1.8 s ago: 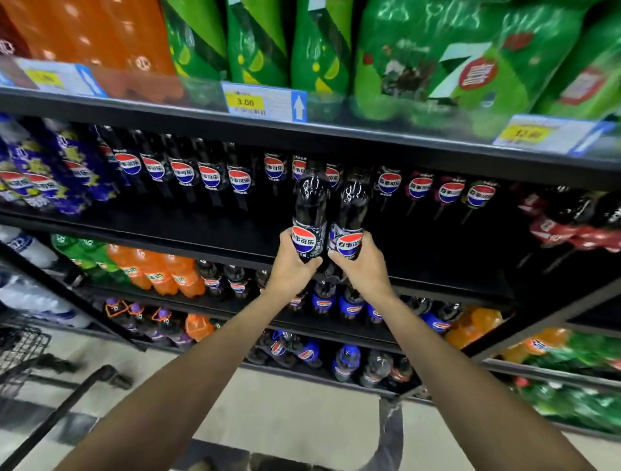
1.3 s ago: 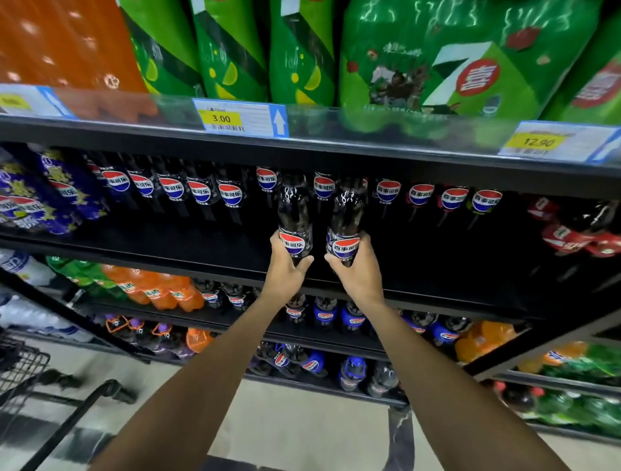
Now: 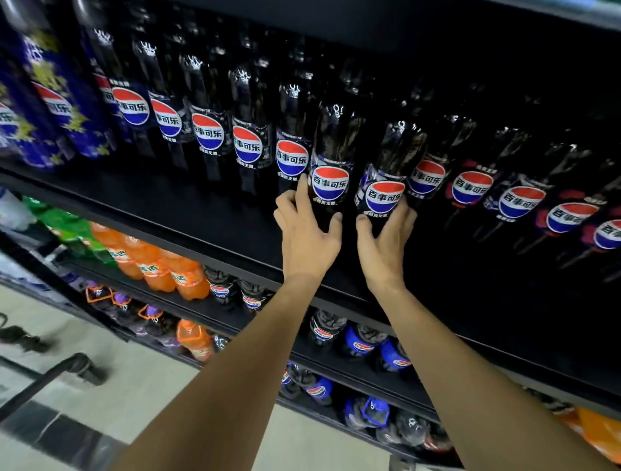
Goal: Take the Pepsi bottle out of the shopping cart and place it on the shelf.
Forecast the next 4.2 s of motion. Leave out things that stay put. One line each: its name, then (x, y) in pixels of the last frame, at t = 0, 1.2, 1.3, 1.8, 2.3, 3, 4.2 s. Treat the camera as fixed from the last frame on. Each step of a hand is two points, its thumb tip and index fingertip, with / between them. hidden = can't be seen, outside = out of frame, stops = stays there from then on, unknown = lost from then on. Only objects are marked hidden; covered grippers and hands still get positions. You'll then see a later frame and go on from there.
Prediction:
left hand: (338, 214)/(304, 177) (321, 213)/(311, 201) (322, 213)/(312, 204) (319, 233)/(310, 224) (22, 328)/outside unknown
right hand: (360, 217)/(396, 190) (370, 217)/(392, 201) (369, 217)/(392, 201) (378, 229)/(393, 224) (143, 291)/(161, 268) outside outside

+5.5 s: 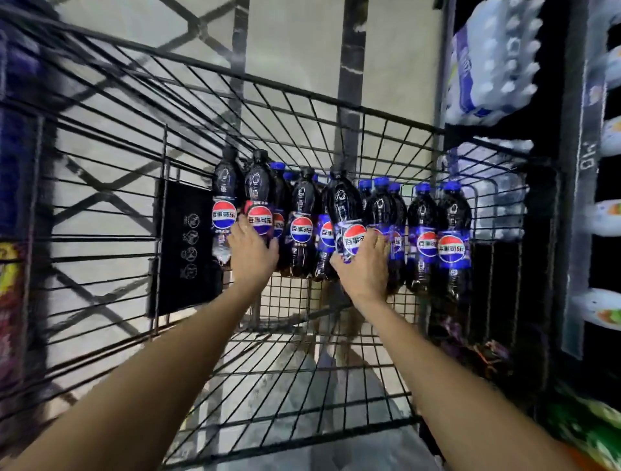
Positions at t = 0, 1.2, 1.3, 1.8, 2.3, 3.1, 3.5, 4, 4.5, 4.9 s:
raspberry Pepsi bottle with pink-black label: (259, 206) (506, 364) outside outside outside outside outside outside outside outside
Pepsi bottle with black-and-white patterned label: (347, 221) outside outside hidden hidden hidden hidden outside outside outside
left hand: (274, 237)/(239, 217) (469, 400)/(467, 356) outside/(517, 443) outside outside outside outside outside outside outside
right hand: (332, 249)/(370, 226) (497, 432)/(539, 409) outside outside outside outside outside outside outside outside

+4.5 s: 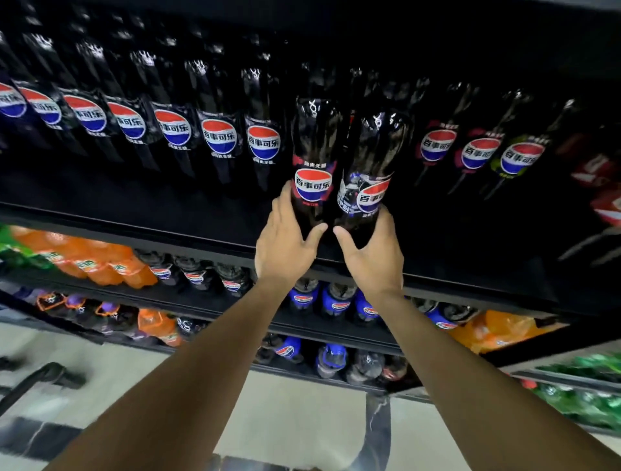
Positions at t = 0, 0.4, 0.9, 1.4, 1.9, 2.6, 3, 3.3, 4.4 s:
raspberry Pepsi bottle with pink-black label: (314, 163) (316, 154) (314, 142) (316, 137) (316, 137) (316, 140) (316, 140) (316, 140) hidden
Pepsi bottle with black-and-white patterned label: (370, 173) (371, 165) (365, 150) (366, 143) (366, 140) (365, 144) (365, 144) (365, 144) hidden
left hand: (323, 222)/(287, 180) (321, 210)/(288, 183) (321, 197)/(286, 168) (315, 195)/(289, 169) (315, 194)/(287, 167) (313, 202)/(287, 174) (296, 250)/(278, 225) (147, 299)/(132, 276) outside
right hand: (335, 225)/(372, 202) (335, 214)/(369, 203) (337, 197)/(371, 181) (347, 193)/(378, 174) (349, 193)/(374, 183) (350, 197)/(368, 198) (319, 233)/(332, 220) (182, 267)/(194, 252) outside

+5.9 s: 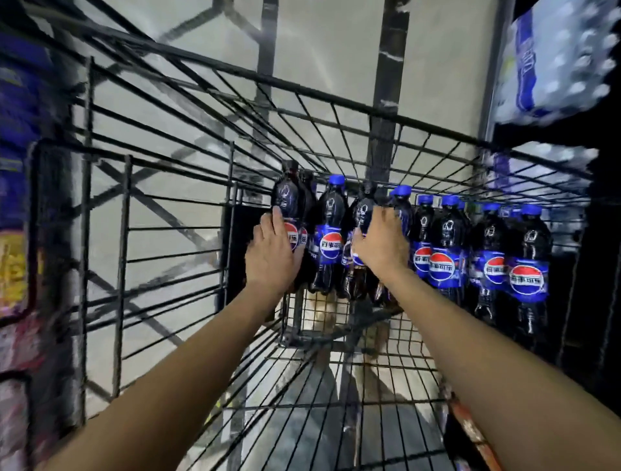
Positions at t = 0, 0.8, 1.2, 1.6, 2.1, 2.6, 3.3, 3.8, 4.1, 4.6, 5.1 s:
black-label Pepsi bottle: (288, 219) (298, 222) (310, 229) (310, 236) (400, 315) outside outside outside outside outside outside
black-label Pepsi bottle: (362, 238) (353, 247) (353, 250) (356, 258) (435, 332) outside outside outside outside outside outside
left hand: (302, 239)/(271, 203) (309, 247)/(278, 205) (319, 264)/(285, 215) (318, 268)/(298, 228) (391, 331)/(383, 273) outside outside outside outside outside outside
right hand: (357, 226)/(375, 207) (338, 234)/(366, 201) (336, 249)/(369, 214) (341, 245)/(374, 215) (439, 285)/(440, 274) outside outside outside outside outside outside

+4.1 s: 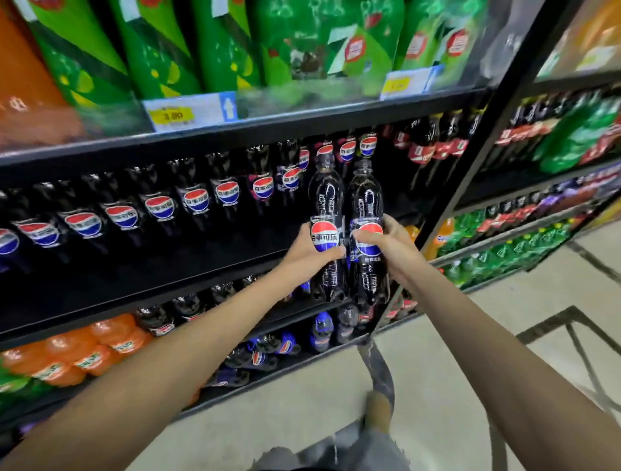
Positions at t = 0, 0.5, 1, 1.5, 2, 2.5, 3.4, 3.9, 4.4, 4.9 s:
black-label Pepsi bottle: (327, 228) (350, 185) (333, 178) (320, 179) (311, 169) (308, 167) (308, 167) (311, 167) hidden hidden
black-label Pepsi bottle: (367, 233) (381, 180) (362, 171) (348, 172) (337, 164) (334, 162) (333, 161) (338, 160) hidden hidden
left hand: (344, 248)/(324, 227) (357, 202)/(334, 181) (340, 193)/(313, 171) (329, 204)/(303, 198) (321, 197)/(296, 197) (317, 196)/(296, 195) (319, 195)/(298, 199) (303, 237)/(287, 233) (139, 437)/(118, 454) outside
right hand: (349, 235)/(358, 221) (364, 188)/(368, 169) (347, 184)/(350, 156) (338, 202)/(347, 181) (329, 195)/(338, 175) (330, 193)/(339, 176) (330, 193)/(340, 176) (318, 224)/(318, 218) (156, 370)/(157, 361) outside

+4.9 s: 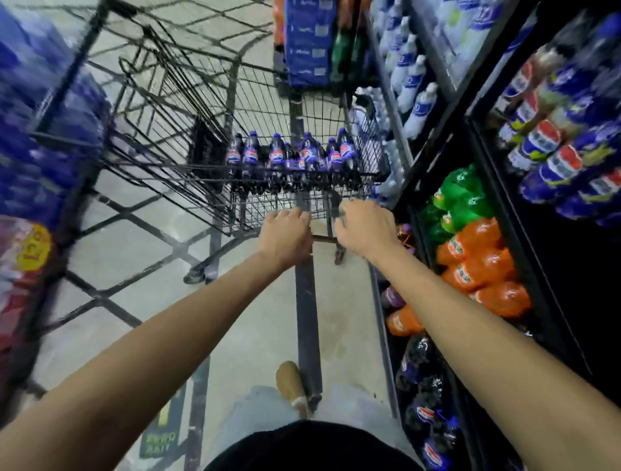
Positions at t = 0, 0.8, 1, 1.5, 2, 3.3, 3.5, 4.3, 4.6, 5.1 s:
black-capped Pepsi bottle: (234, 156) (234, 156) (234, 156) (234, 156) (234, 154) (244, 167) (248, 163) (287, 117) (315, 141) (389, 264)
blue-capped, blue-label Pepsi bottle: (250, 155) (250, 155) (250, 155) (250, 155) (250, 155) (272, 147) (275, 146) (306, 114) (334, 142) (411, 301)
left hand: (307, 228)/(301, 221) (279, 131)/(268, 131) (262, 134)/(250, 131) (233, 150)/(230, 151) (234, 155)/(228, 153) (247, 165)/(239, 162) (252, 159)/(244, 158) (285, 115)/(285, 113) (309, 140)/(313, 139) (384, 270)/(398, 269)
right hand: (338, 215)/(344, 217) (299, 117)/(305, 119) (284, 124)/(289, 125) (254, 143)/(257, 147) (241, 159)/(260, 163) (262, 153)/(271, 156) (264, 152)/(273, 156) (289, 127)/(298, 121) (312, 155)/(329, 148) (388, 296)/(404, 297)

